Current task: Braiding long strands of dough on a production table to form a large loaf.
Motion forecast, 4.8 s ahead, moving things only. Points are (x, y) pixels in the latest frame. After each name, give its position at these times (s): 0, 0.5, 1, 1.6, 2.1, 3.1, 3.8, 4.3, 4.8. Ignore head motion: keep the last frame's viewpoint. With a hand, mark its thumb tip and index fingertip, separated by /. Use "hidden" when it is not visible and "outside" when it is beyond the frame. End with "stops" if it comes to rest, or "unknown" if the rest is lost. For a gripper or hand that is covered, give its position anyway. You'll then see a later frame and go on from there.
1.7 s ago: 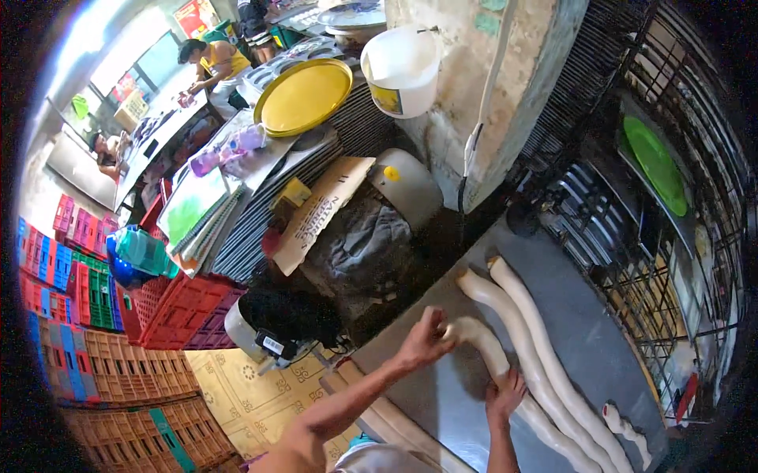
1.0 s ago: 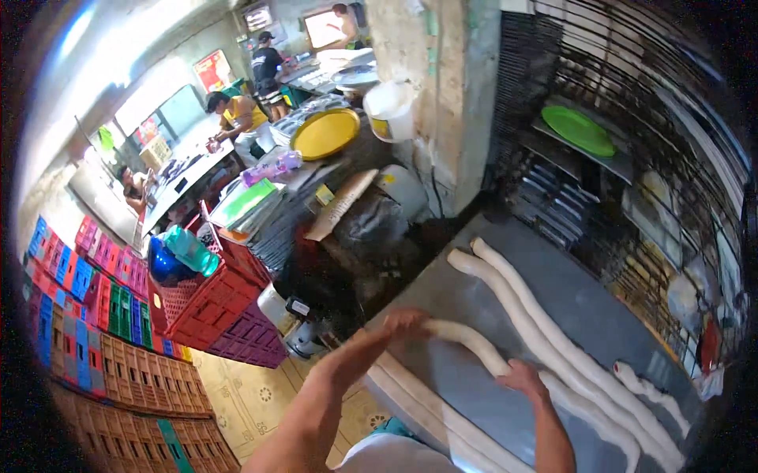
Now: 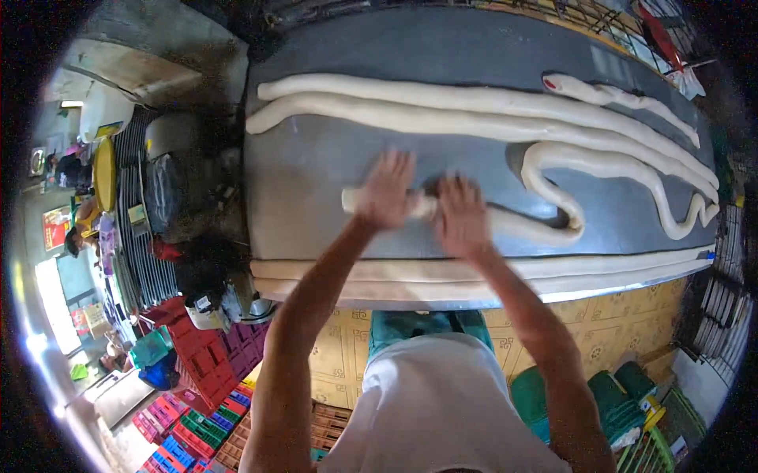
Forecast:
long white dough strand: (557, 196) (555, 197) (547, 198) (547, 203) (539, 200) (541, 228) (547, 241) (544, 218) (522, 220)
left hand: (417, 198)/(408, 161) (372, 183)/(355, 154) (341, 171)/(317, 144) (319, 174)/(298, 152) (322, 219)/(306, 193) (308, 240)/(299, 227) (134, 278)/(143, 275) (308, 230)/(295, 206) (301, 247)/(294, 221)
right hand: (437, 214)/(446, 180) (406, 195)/(419, 161) (373, 171)/(387, 137) (335, 182)/(344, 149) (329, 223)/(328, 192) (323, 263)/(321, 242) (492, 260)/(497, 235) (356, 252)/(352, 221) (315, 258)/(312, 232)

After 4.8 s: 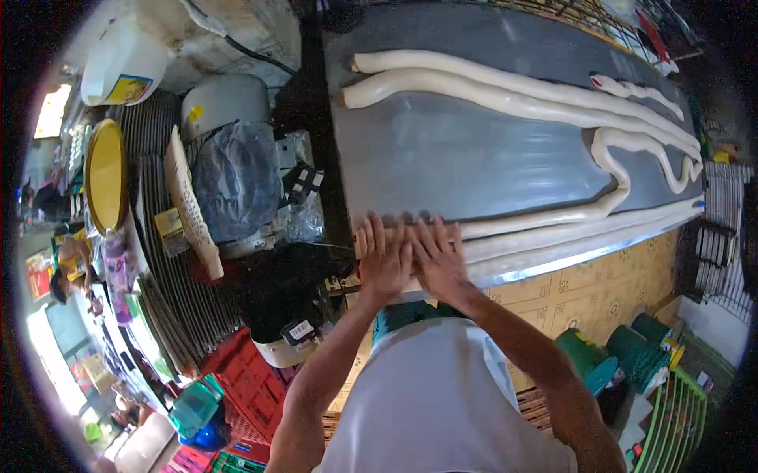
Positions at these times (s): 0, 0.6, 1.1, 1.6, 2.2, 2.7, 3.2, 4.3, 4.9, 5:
left hand: (407, 238)/(392, 211) (387, 252)/(385, 231) (405, 224)/(389, 199) (386, 220)/(373, 192) (380, 250)/(372, 223) (489, 237)/(485, 209) (475, 235)/(465, 205) (381, 255)/(373, 235) (520, 218)/(509, 191) (529, 234)/(519, 206)
right hand: (423, 248)/(419, 219) (439, 246)/(441, 226) (419, 226)/(416, 196) (414, 222)/(417, 189) (400, 258)/(394, 230) (502, 244)/(503, 215) (500, 225)/(502, 196) (429, 259)/(424, 236) (548, 196)/(549, 169) (552, 217)/(548, 191)

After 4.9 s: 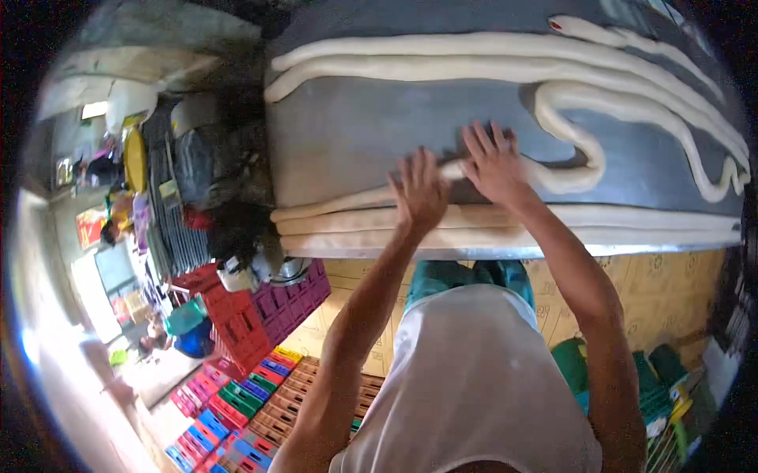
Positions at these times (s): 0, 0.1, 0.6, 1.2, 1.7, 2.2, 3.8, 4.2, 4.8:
long white dough strand: (593, 166) (594, 164) (591, 163) (594, 159) (609, 165) (617, 181) (662, 174) (672, 185) (672, 188)
left hand: (442, 193)/(427, 163) (452, 213)/(442, 179) (428, 218)/(422, 186) (398, 221)/(394, 199) (484, 217)/(480, 189) (488, 226)/(480, 193) (518, 204)/(518, 181) (547, 202)/(543, 170) (516, 187)/(507, 153)
right hand: (472, 170)/(471, 138) (481, 196)/(475, 164) (474, 214)/(471, 181) (543, 208)/(545, 174) (593, 214)/(593, 193) (526, 210)/(524, 179) (602, 206)/(607, 178) (608, 204)/(609, 177) (532, 190)/(539, 156)

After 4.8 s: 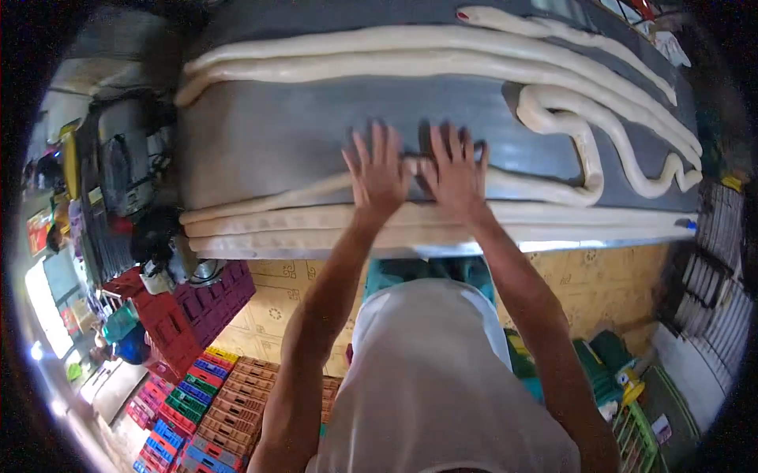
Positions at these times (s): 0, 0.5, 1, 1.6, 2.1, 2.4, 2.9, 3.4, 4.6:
left hand: (408, 184)/(398, 150) (382, 207)/(374, 174) (466, 217)/(464, 190) (489, 214)/(485, 182) (452, 199)/(446, 167) (451, 206)/(449, 173) (417, 203)/(408, 176) (520, 193)/(515, 161) (441, 198)/(426, 169)
right hand: (426, 187)/(433, 152) (439, 202)/(442, 168) (570, 207)/(571, 187) (508, 207)/(513, 175) (473, 213)/(480, 176) (475, 206)/(480, 167) (539, 213)/(546, 183) (557, 203)/(561, 176) (566, 194)/(571, 166)

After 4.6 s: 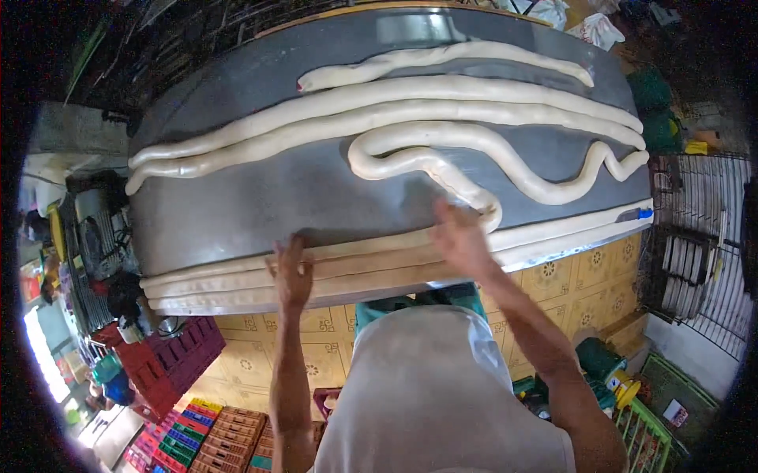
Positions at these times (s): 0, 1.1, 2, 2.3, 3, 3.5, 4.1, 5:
long white dough strand: (487, 208) (544, 181) (594, 176) (595, 202) (593, 202) (592, 205) (592, 205) (593, 199)
left hand: (323, 254)/(306, 230) (564, 210)/(583, 189) (429, 255)/(422, 228) (445, 219)/(427, 189) (418, 256)/(409, 225) (418, 259)/(411, 235) (496, 230)/(485, 201) (419, 253)/(413, 233)
right hand: (436, 229)/(437, 198) (612, 62)/(608, 43) (565, 227)/(565, 209) (463, 224)/(464, 195) (439, 252)/(441, 216) (487, 254)/(487, 228) (502, 215)/(503, 186) (548, 222)/(553, 195)

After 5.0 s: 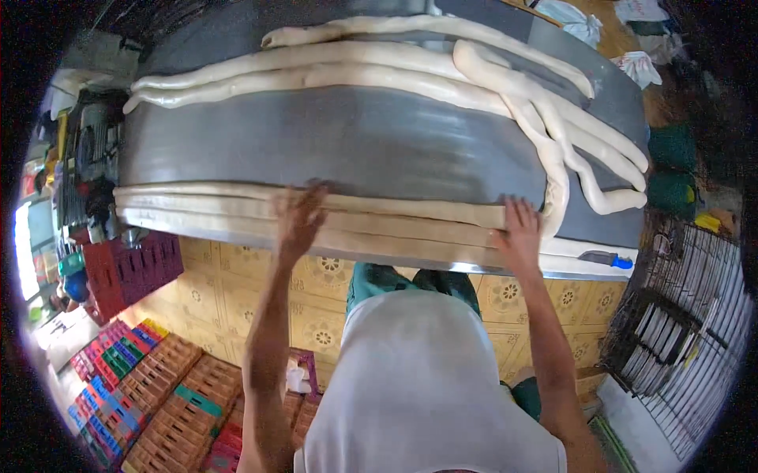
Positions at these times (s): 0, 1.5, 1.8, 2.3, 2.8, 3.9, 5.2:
long white dough strand: (551, 219) (572, 222) (573, 224) (571, 223) (572, 226) (568, 222) (603, 179)
left hand: (332, 220)/(331, 197) (409, 222)/(407, 188) (373, 222)/(375, 195) (472, 242)/(477, 219) (479, 235)/(481, 202) (429, 220)/(421, 197) (574, 223)/(543, 183)
right hand: (492, 231)/(505, 202) (433, 226)/(444, 196) (441, 228)/(444, 197) (531, 240)/(532, 218) (509, 231)/(515, 207) (574, 212)/(592, 191) (672, 124)/(668, 106)

